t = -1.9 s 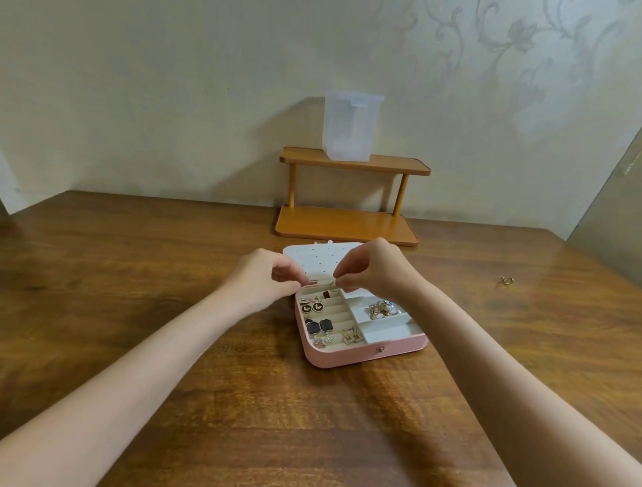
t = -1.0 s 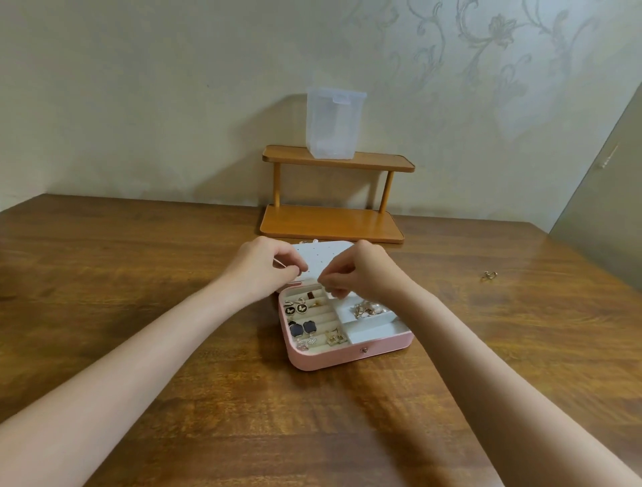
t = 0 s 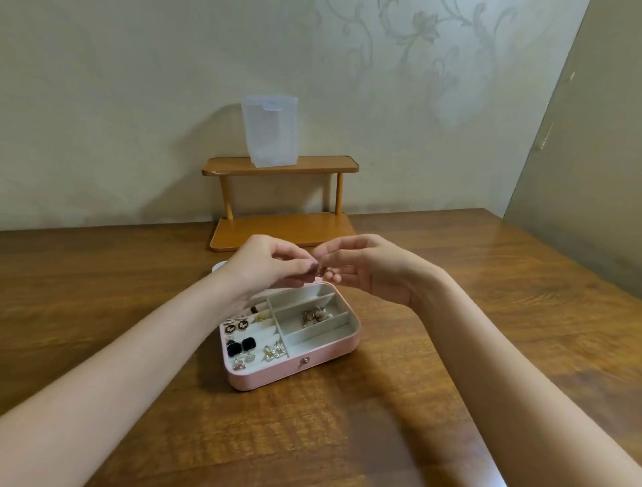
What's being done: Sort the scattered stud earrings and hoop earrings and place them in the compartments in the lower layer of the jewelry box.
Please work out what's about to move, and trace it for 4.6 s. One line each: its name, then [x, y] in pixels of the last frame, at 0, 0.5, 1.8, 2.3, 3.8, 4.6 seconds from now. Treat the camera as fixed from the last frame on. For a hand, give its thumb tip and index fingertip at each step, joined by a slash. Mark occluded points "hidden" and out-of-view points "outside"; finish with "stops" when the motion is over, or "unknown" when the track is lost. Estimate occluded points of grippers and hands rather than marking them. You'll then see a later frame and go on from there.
left hand: [314, 266]/[320, 263] [247, 296]/[250, 293] [254, 298]/[259, 299] [253, 298]/[258, 294] [187, 313]/[195, 314] [238, 289]/[248, 282]
right hand: [322, 266]/[310, 262] [262, 296]/[259, 292] [265, 299]/[264, 299] [268, 288]/[267, 286] [333, 304]/[332, 298] [250, 284]/[243, 282]

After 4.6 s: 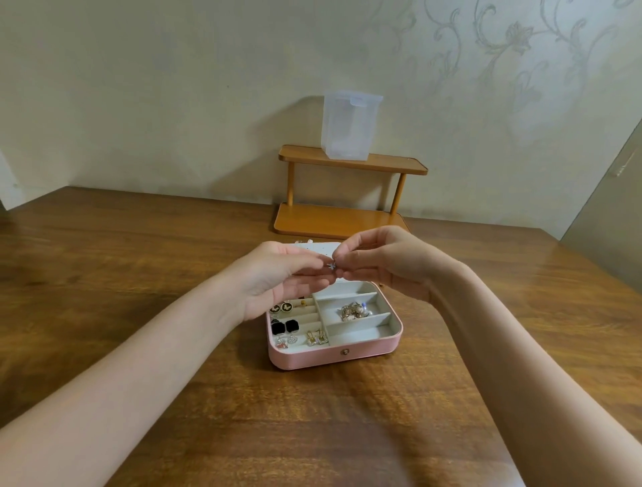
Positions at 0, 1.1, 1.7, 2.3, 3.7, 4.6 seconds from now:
black diamond-shaped earring: hidden hidden [297, 257] [291, 285] [315, 318] [315, 318]
black diamond-shaped earring: [332, 267] hidden hidden [287, 285] hidden [306, 319]
left hand: [326, 268]/[333, 264] [327, 269]/[336, 272] [301, 267]/[303, 255] [290, 282]/[292, 284] [293, 290]/[297, 295] [307, 311]/[316, 302]
right hand: [339, 265]/[335, 262] [378, 254]/[377, 263] [292, 247]/[292, 262] [288, 292]/[292, 289] [311, 297]/[309, 294] [316, 284]/[316, 289]

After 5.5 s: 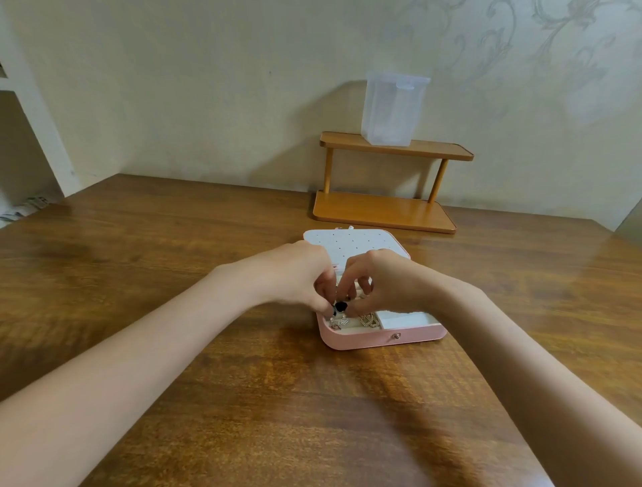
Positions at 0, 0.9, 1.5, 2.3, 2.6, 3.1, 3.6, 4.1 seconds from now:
black square earring: [332, 310] [330, 291] hidden hidden hidden hidden [328, 300] [328, 300]
black square earring: [341, 306] [339, 289] [336, 300] stops
left hand: [337, 312]/[334, 304] [335, 291]/[331, 289] [338, 292]/[330, 290] [343, 289]/[352, 287] [346, 293]/[356, 289] [345, 300]/[356, 295] [336, 289]/[344, 282] [342, 319]/[341, 314]
right hand: [339, 308]/[328, 298] [340, 295]/[335, 289] [338, 299]/[338, 296] [359, 294]/[357, 293] [358, 292]/[353, 288] [349, 283]/[345, 281] [353, 289]/[346, 282] [329, 317]/[330, 309]

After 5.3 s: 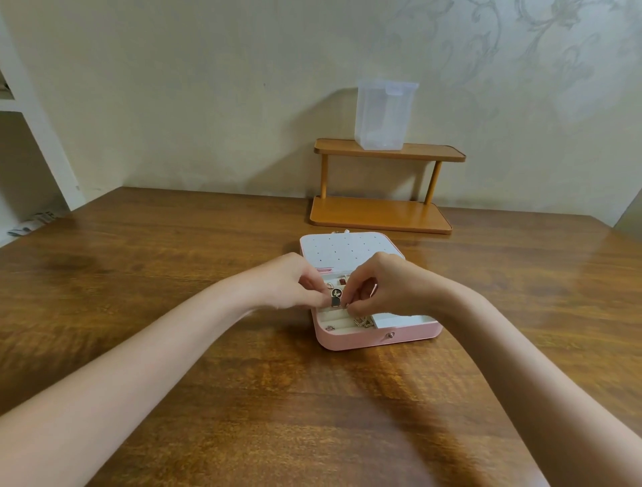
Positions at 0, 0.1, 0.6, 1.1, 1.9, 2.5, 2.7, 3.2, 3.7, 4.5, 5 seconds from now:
round silver sparkly earring: [343, 306] [342, 307] [337, 319] [335, 311] [346, 327] stops
round silver sparkly earring: hidden hidden hidden hidden [330, 276] [333, 274] [331, 275] [320, 302] [326, 314] [334, 340] [334, 340]
left hand: [337, 298]/[336, 303] [336, 297]/[337, 302] [334, 304]/[332, 307] [333, 293]/[330, 297] [329, 283]/[332, 287] [327, 284]/[336, 274] [329, 283]/[333, 277] [319, 296]/[324, 285] [311, 265]/[315, 261] [324, 254]/[327, 243] [331, 247]/[339, 235]
right hand: [345, 307]/[336, 306] [344, 307]/[336, 307] [337, 315]/[328, 312] [335, 305]/[326, 303] [333, 273]/[329, 275] [336, 278]/[335, 272] [332, 283]/[329, 276] [322, 307]/[317, 303] [317, 311]/[316, 306] [338, 231]/[344, 235] [362, 236]/[361, 238]

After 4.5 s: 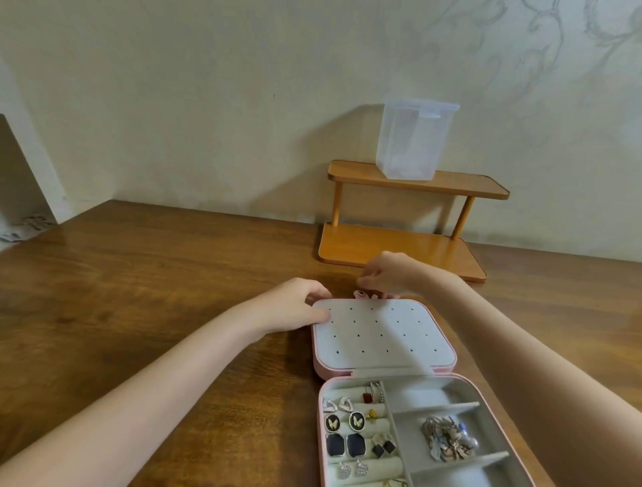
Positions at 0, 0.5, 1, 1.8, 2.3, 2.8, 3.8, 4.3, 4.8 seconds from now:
left hand: [334, 312]/[338, 294] [344, 308]/[355, 290] [378, 418]/[403, 426] [339, 398]/[341, 399] [369, 442]/[379, 447] [416, 405]/[443, 412] [478, 453]/[487, 433] [465, 415]/[470, 416] [460, 412]/[472, 402]
right hand: [353, 278]/[359, 281] [383, 291]/[379, 289] [425, 434]/[430, 410] outside/[367, 469] [377, 468]/[372, 466] [455, 425]/[447, 417] [468, 409]/[472, 414] [462, 426]/[453, 422] [465, 400]/[456, 410]

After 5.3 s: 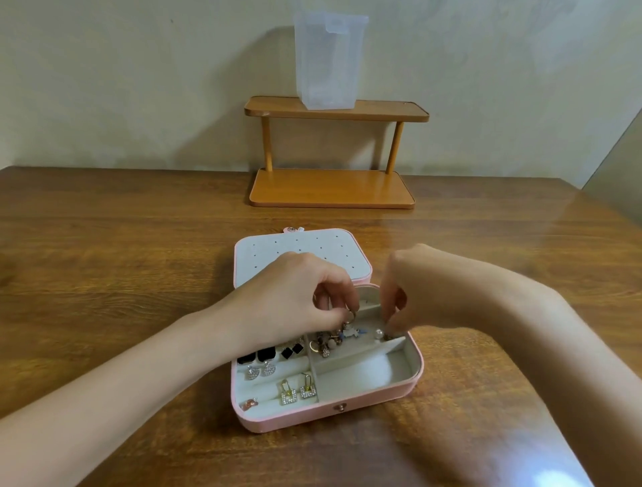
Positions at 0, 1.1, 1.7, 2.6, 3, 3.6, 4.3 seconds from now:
small rose-gold earring: hidden hidden [373, 320] [272, 388] [265, 397] [273, 398] [265, 400]
left hand: [349, 313]/[363, 313] [325, 303]/[346, 311] [323, 299]/[341, 307] [267, 378]/[281, 379] [255, 396]/[263, 398] [264, 390]/[264, 395] [261, 394]/[263, 401]
right hand: [375, 325]/[371, 320] [333, 335]/[311, 334] [363, 314]/[362, 316] [265, 386]/[265, 399] [260, 392]/[259, 401] [266, 389]/[267, 394] [253, 396]/[258, 393]

